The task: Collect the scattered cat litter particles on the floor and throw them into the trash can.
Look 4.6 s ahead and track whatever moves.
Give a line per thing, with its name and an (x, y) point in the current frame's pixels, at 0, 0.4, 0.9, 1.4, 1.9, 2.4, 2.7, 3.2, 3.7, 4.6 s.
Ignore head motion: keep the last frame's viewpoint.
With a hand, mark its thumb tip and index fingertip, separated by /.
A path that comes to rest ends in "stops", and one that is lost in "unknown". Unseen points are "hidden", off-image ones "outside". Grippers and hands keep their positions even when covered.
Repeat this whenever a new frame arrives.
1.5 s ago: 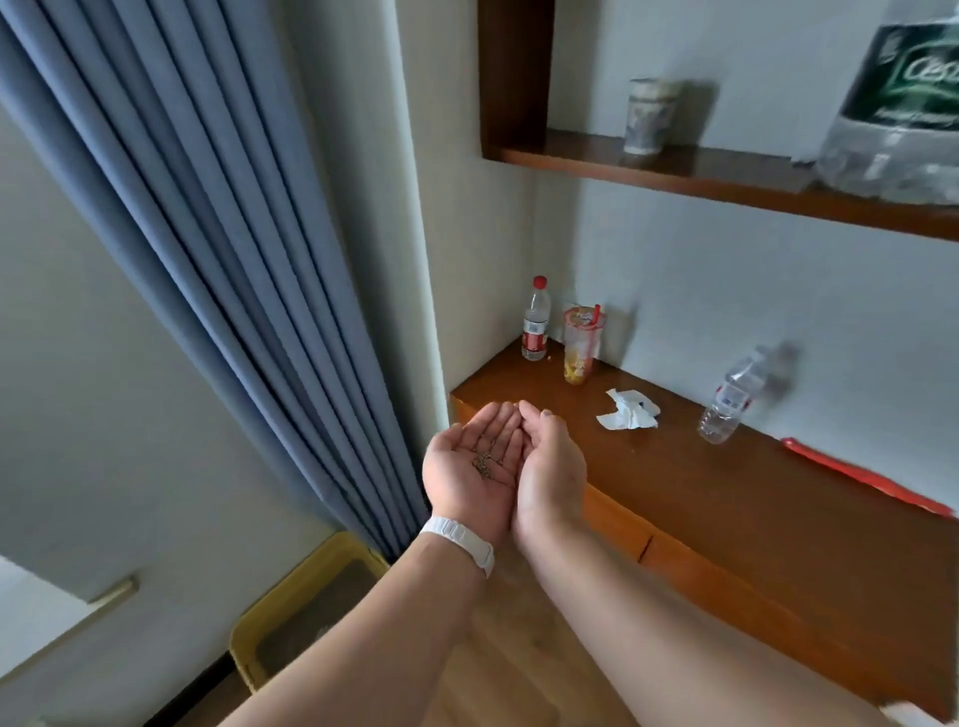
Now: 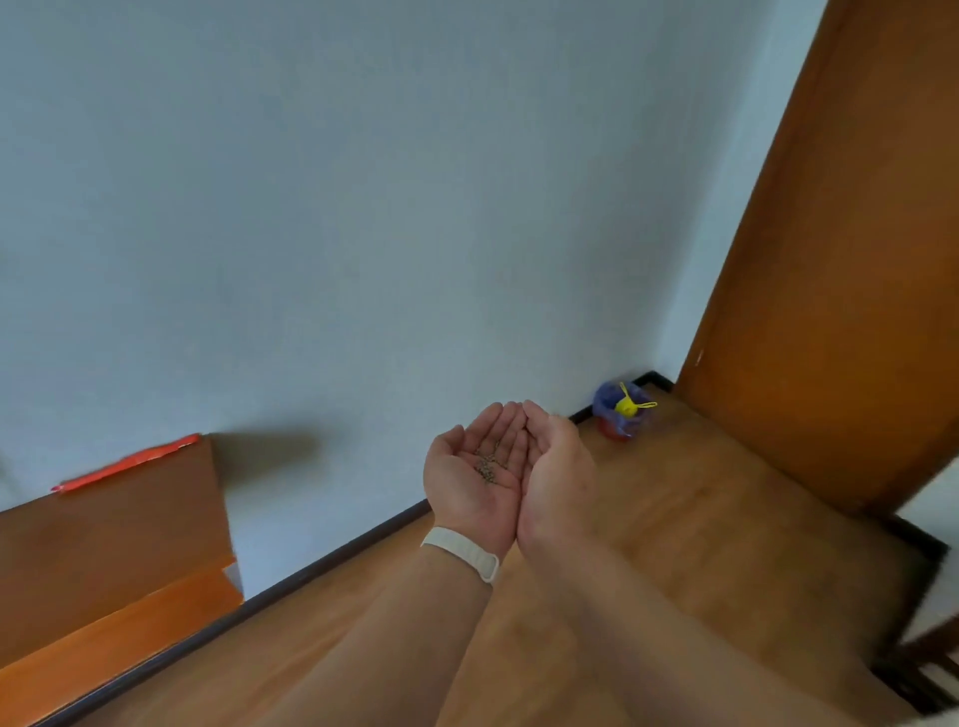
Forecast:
small pile of gray cat litter particles: (487, 469) (609, 426) (635, 320) (672, 299) (729, 269) (711, 256) (689, 256) (670, 252) (657, 300) hidden
left hand: (470, 430)/(508, 412) (599, 391)/(635, 382) (631, 298)/(657, 293) (669, 280)/(694, 277) (726, 253)/(745, 251) (707, 244)/(723, 240) (685, 246)/(698, 244) (665, 243)/(677, 240) (650, 293)/(659, 289) (630, 376)/(634, 374)
right hand: (536, 421)/(510, 410) (666, 391)/(640, 378) (677, 294)/(663, 284) (712, 276)/(698, 267) (764, 253)/(750, 243) (738, 241)/(728, 234) (710, 241)/(702, 235) (686, 237)/(676, 238) (668, 286)/(659, 287) (635, 374)/(629, 378)

